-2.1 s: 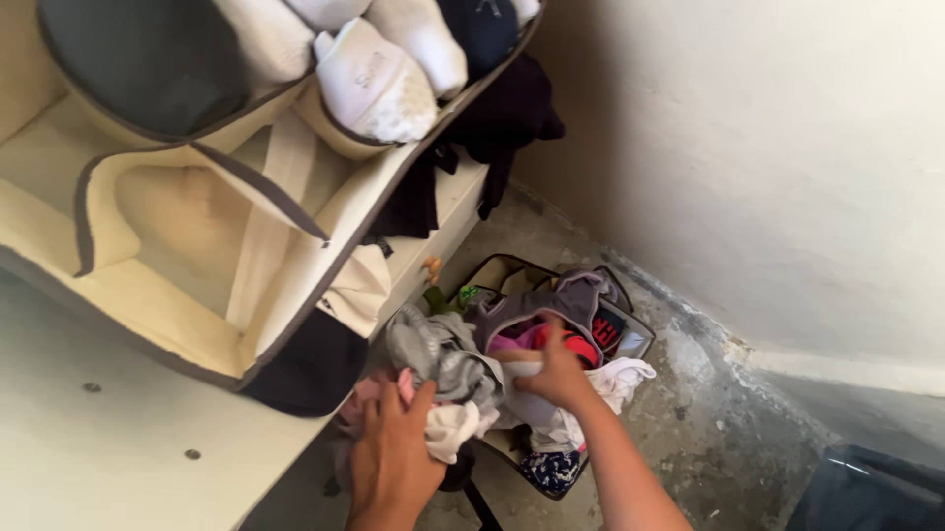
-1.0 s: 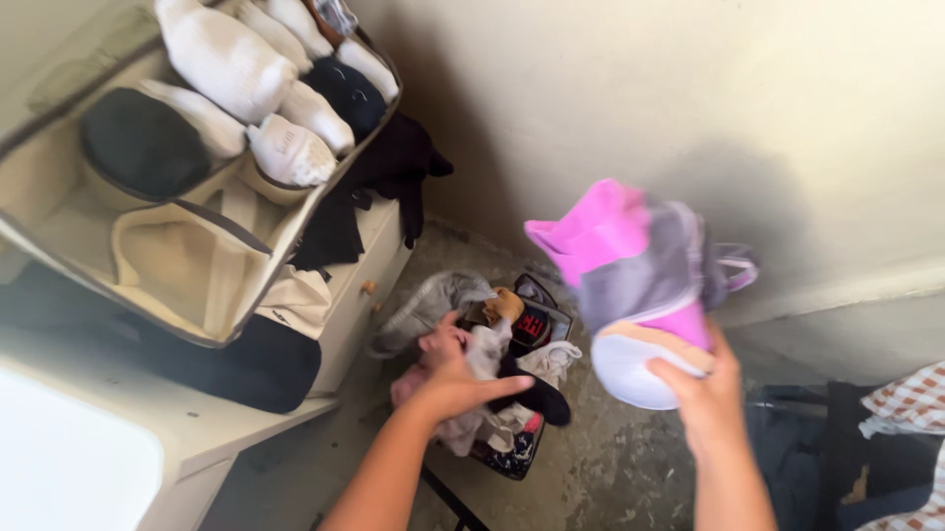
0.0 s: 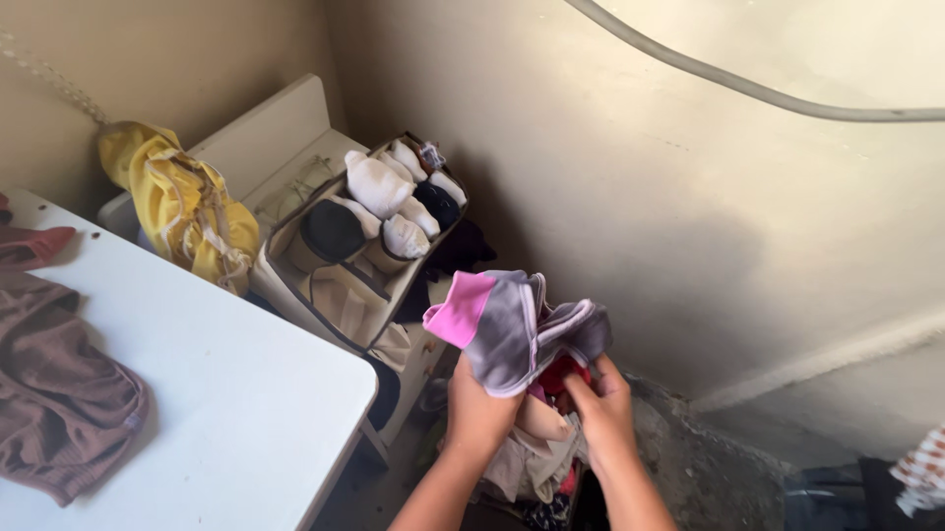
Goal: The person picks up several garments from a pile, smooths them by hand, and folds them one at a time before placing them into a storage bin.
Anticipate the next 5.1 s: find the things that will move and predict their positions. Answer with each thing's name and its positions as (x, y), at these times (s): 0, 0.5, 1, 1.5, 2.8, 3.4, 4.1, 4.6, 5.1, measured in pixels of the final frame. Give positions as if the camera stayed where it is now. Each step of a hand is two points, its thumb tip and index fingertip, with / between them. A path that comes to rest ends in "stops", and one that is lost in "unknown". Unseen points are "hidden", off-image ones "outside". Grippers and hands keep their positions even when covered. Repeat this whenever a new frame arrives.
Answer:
pink and gray sports bra: (509, 327) (416, 249) (85, 315) outside outside hidden outside outside hidden
red garment with black trim: (561, 378) (499, 317) (310, 387) outside outside outside outside stops
beige and white bra pads: (540, 419) (455, 369) (222, 499) outside outside outside outside stops
left hand: (528, 363)/(510, 341) (421, 307)/(398, 264) (80, 452)/(63, 371) outside unknown
right hand: (565, 371)/(561, 356) (521, 310)/(523, 288) (264, 394)/(283, 284) (54, 449)/(58, 440) outside unknown

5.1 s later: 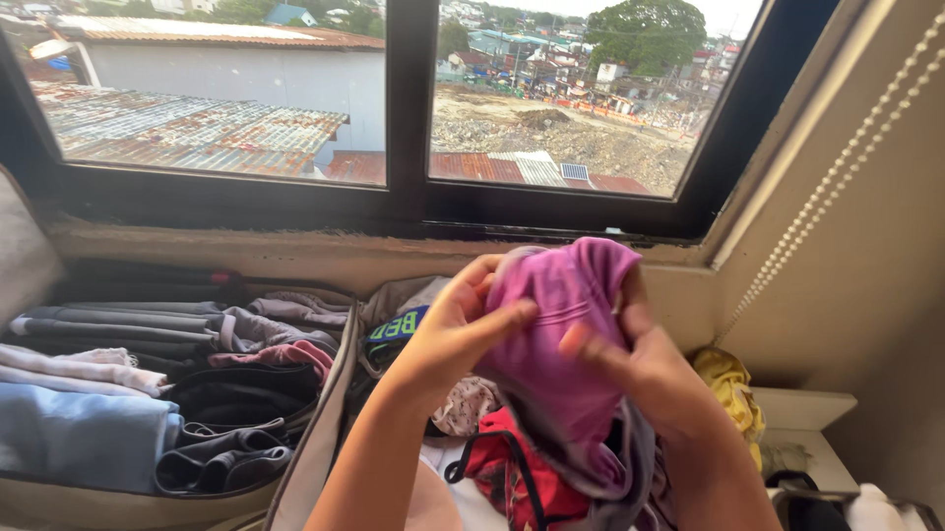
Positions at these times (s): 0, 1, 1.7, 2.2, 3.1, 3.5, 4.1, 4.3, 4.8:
pink and gray sports bra: (569, 361) (556, 346) (604, 364) (593, 367) (588, 343) (588, 357) (582, 360) (583, 358) (598, 355)
left hand: (531, 311)/(541, 276) (515, 297)/(526, 264) (529, 355)/(520, 355) (502, 318)/(492, 321) (502, 299)/(514, 310) (508, 288)/(522, 290) (552, 331)/(554, 300) (557, 323)/(563, 285) (584, 376)/(559, 300)
right hand: (586, 330)/(599, 266) (594, 295)/(596, 245) (679, 264)/(686, 242) (656, 264)/(648, 243) (632, 317)/(692, 202) (622, 314)/(646, 235) (606, 310)/(620, 245) (607, 307)/(620, 248) (631, 295)/(640, 236)

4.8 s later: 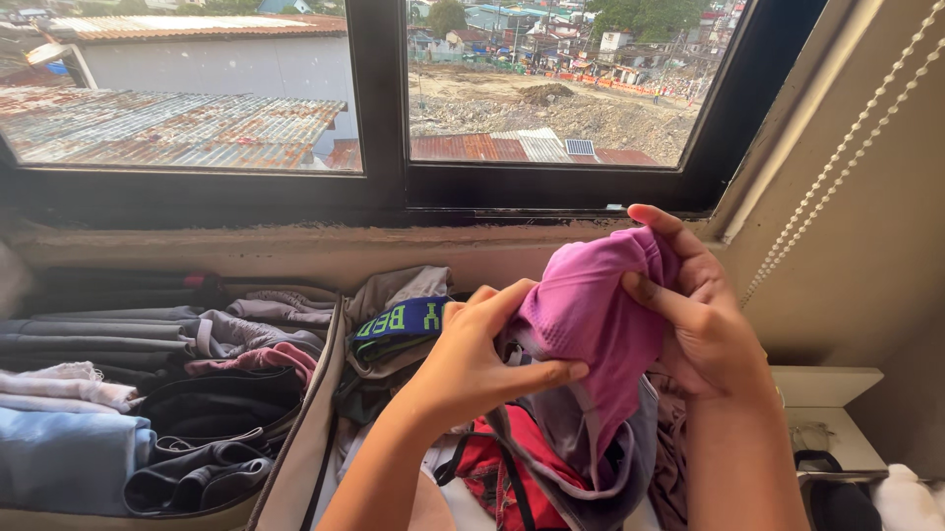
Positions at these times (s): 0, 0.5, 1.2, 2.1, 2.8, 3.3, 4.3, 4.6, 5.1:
pink and gray sports bra: (591, 347) (573, 336) (579, 334) (560, 321) (563, 331) (571, 356) (562, 342) (569, 369) (556, 369)
left hand: (575, 371)/(546, 288) (522, 312)/(499, 273) (539, 323)/(527, 317) (486, 275)/(519, 270) (492, 271)/(520, 265) (544, 295)/(561, 298) (462, 268)/(487, 270) (515, 278)/(526, 297) (458, 287)/(476, 277)
right hand: (624, 278)/(633, 211) (615, 268)/(628, 211) (603, 266)/(609, 216) (621, 251)/(620, 225) (624, 271)/(619, 248) (622, 268)/(564, 296) (677, 241)/(605, 262) (604, 288)/(552, 297) (613, 356)/(589, 336)

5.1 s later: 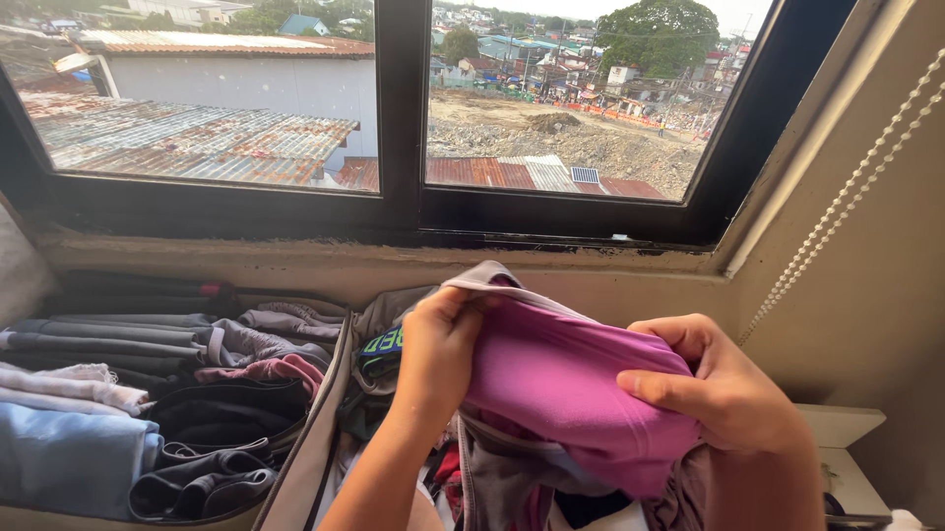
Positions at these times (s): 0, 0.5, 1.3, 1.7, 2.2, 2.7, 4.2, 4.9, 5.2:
pink and gray sports bra: (569, 391) (600, 401) (625, 390) (761, 355) (686, 406) (641, 435) (667, 493) (812, 412) (793, 413)
red garment with black trim: (446, 472) (446, 472) (446, 472) (446, 472) (446, 472) (446, 472) (446, 472) (551, 530) (591, 337)
left hand: (475, 305)/(492, 297) (579, 337)/(577, 301) (589, 342)/(588, 289) (674, 445)/(647, 362) (593, 369)/(607, 395) (594, 374)/(606, 384) outside/(694, 504) outside/(551, 469) (566, 372)/(568, 285)
right hand: (626, 382)/(603, 360) (627, 328)/(596, 304) (706, 308)/(648, 311) (870, 211)/(804, 220) (809, 311)/(796, 308) (670, 497)/(687, 462) (777, 392)/(694, 388) (937, 373)/(916, 280) (928, 376)/(898, 301)

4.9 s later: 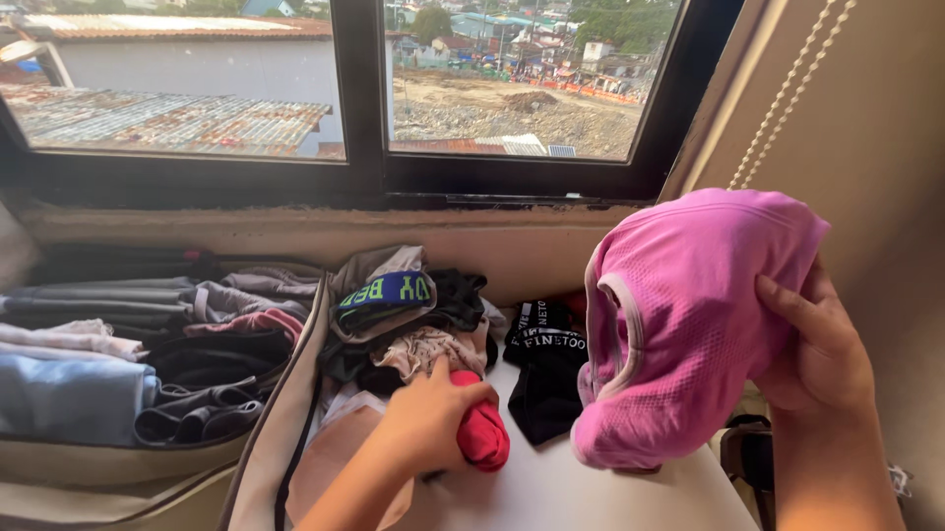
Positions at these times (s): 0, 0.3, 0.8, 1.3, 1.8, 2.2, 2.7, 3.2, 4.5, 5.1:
pink and gray sports bra: (691, 324) (683, 330) (597, 356) (561, 386) (562, 309) (533, 264) (508, 292) (508, 306) (581, 339) (537, 425)
red garment with black trim: (478, 425) (494, 258) (523, 320) stops
left hand: (463, 469)/(495, 398) (503, 312)/(500, 236) (508, 319)/(567, 351) (523, 369)/(516, 352) (578, 369)/(593, 331) (538, 332)/(553, 276) (405, 304)/(403, 267) (393, 265)/(412, 254) (376, 229)/(380, 248) (430, 333)/(422, 297)
right hand: (770, 280)/(767, 212) (772, 286)/(760, 233) (655, 326)/(669, 271) (603, 352)/(664, 244) (624, 268)/(581, 201) (548, 253)/(520, 166) (539, 278)/(524, 247) (593, 348)/(595, 342) (785, 244)/(756, 268) (602, 353)/(616, 336)

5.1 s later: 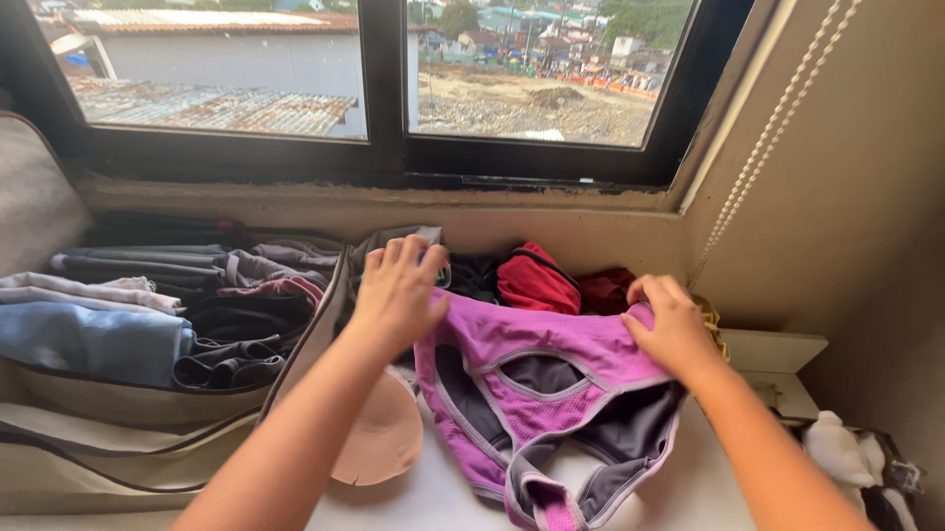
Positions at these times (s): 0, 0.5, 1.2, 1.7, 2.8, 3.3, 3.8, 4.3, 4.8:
pink and gray sports bra: (549, 386) (549, 377) (554, 387) (551, 396) (568, 438) (544, 447) (544, 437) (528, 431) (556, 415)
left hand: (450, 294)/(443, 260) (514, 451)/(505, 429) (550, 491)/(546, 471) (556, 512)/(590, 485) outside outside outside (464, 414)/(465, 371) (414, 363)/(403, 314)
right hand: (616, 323)/(631, 307) (559, 456)/(562, 452) (635, 474)/(622, 439) (565, 499)/(565, 462) outside (608, 464)/(599, 455) (437, 366)/(423, 325) (536, 331)/(533, 316) (645, 327)/(655, 313)

